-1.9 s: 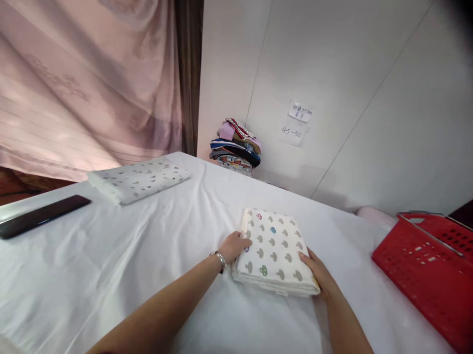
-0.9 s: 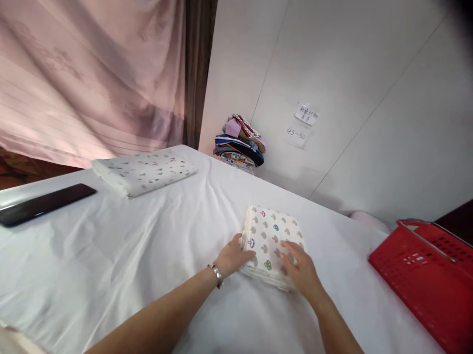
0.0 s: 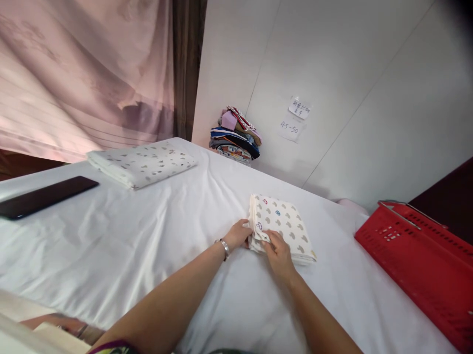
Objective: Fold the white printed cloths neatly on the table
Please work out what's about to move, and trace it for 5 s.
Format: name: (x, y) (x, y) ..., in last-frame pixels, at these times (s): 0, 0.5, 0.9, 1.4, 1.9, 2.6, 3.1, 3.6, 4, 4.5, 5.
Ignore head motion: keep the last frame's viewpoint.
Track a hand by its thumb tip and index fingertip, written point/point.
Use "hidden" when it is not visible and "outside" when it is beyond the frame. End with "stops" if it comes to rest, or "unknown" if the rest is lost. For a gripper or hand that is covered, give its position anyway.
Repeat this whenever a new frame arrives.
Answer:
folded white mushroom-print cloth: (281, 228) (280, 228) (281, 228) (281, 230) (281, 229) (278, 227) (281, 225) (274, 227) (276, 227) (266, 227) (268, 226)
left hand: (253, 233)/(249, 222) (255, 238)/(254, 223) (255, 242)/(256, 223) (256, 238)/(253, 220) (259, 237)/(250, 220) (258, 245)/(249, 218) (258, 242)/(254, 218) (255, 241)/(250, 218) (257, 241)/(252, 218) (234, 222)/(235, 207) (252, 241)/(257, 238)
right hand: (266, 241)/(260, 234) (265, 242)/(261, 236) (259, 249)/(257, 236) (262, 245)/(257, 239) (263, 256)/(255, 247) (251, 209)/(254, 200) (251, 229)/(250, 215) (281, 235)/(283, 224) (299, 231)/(301, 223) (286, 249)/(285, 233) (278, 257)/(271, 251)

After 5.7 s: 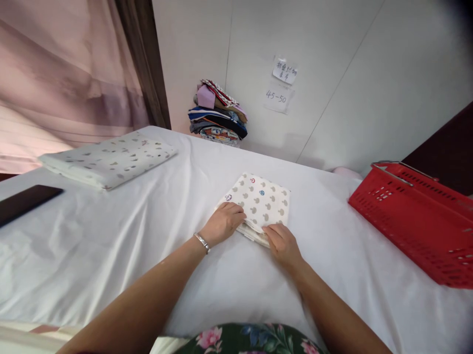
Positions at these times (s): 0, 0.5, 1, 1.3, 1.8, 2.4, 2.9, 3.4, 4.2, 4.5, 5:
left hand: (242, 219)/(247, 221) (241, 224)/(244, 224) (238, 222)/(246, 223) (235, 223)/(241, 228) (238, 228)/(245, 226) (246, 231)/(247, 227) (247, 227)/(247, 227) (248, 229)/(246, 230) (234, 215)/(233, 215) (224, 210)/(225, 204) (230, 215)/(226, 212)
right hand: (269, 234)/(260, 229) (267, 236)/(259, 232) (269, 236)/(261, 231) (261, 243)/(257, 234) (273, 236)/(264, 229) (273, 237)/(268, 234) (275, 237)/(268, 234) (270, 239)/(264, 235) (269, 238)/(264, 240) (288, 224)/(289, 217) (284, 214)/(292, 199)

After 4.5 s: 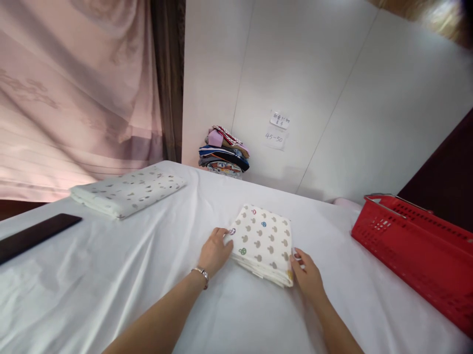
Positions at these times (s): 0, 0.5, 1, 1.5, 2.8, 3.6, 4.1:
left hand: (229, 241)/(229, 235) (234, 246)/(231, 243) (236, 249)/(233, 246) (246, 256)/(248, 252) (246, 254)/(241, 259) (245, 252)/(240, 258) (240, 250)/(239, 254)
right hand: (293, 258)/(293, 250) (288, 246)/(294, 230) (280, 254)/(275, 245) (256, 261)/(249, 257) (262, 267)/(253, 269) (276, 248)/(275, 237) (281, 229)/(289, 221)

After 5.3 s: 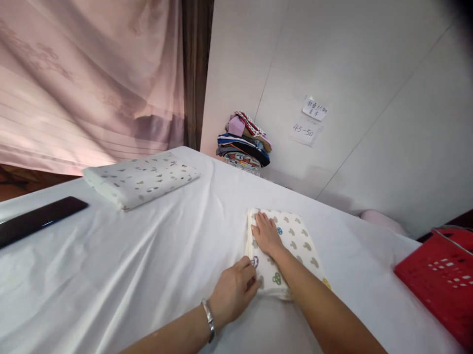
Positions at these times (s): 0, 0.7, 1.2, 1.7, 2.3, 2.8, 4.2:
folded white mushroom-print cloth: (285, 251) (285, 251) (285, 253) (285, 250) (285, 252) (281, 251) (302, 259)
left hand: (257, 280)/(254, 287) (257, 281)/(261, 288) (258, 279)/(261, 286) (287, 281)/(291, 262) (284, 254)/(279, 235) (276, 252)/(272, 233) (272, 241)/(273, 229)
right hand: (252, 226)/(255, 215) (265, 281)/(259, 257) (319, 265)/(318, 250) (310, 256)/(313, 247) (295, 243)/(299, 224) (295, 245)/(296, 231) (285, 313)/(285, 275)

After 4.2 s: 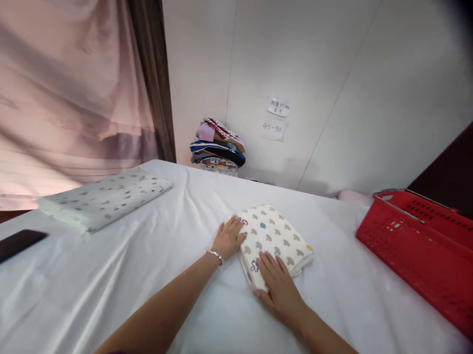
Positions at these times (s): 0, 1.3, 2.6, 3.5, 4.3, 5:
left hand: (244, 234)/(246, 224) (284, 271)/(283, 270) (281, 267)/(286, 265) (283, 274)/(283, 276) (283, 268)/(288, 258) (283, 286)/(288, 267)
right hand: (257, 293)/(255, 261) (310, 260)/(304, 248) (305, 257)/(297, 250) (311, 258)/(302, 249) (317, 261)/(308, 250) (292, 247)/(292, 236)

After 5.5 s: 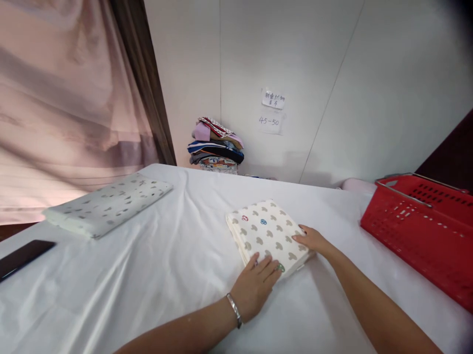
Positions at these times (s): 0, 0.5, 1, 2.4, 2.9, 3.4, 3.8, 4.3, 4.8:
folded white mushroom-print cloth: (268, 238) (271, 247) (267, 246) (263, 246) (264, 247) (262, 248) (264, 247) (259, 243) (261, 243)
left hand: (273, 289)/(285, 272) (246, 273)/(258, 267) (267, 284)/(270, 256) (260, 279)/(259, 253) (261, 281)/(258, 253) (261, 281)/(258, 254) (264, 299)/(265, 261) (237, 270)/(244, 254) (221, 265)/(240, 256)
right hand: (294, 237)/(295, 227) (298, 256)/(299, 240) (268, 244)/(269, 228) (269, 244)/(269, 229) (258, 227)/(260, 213) (278, 237)/(281, 224) (293, 240)/(300, 230) (290, 260)/(293, 242) (278, 283)/(272, 261)

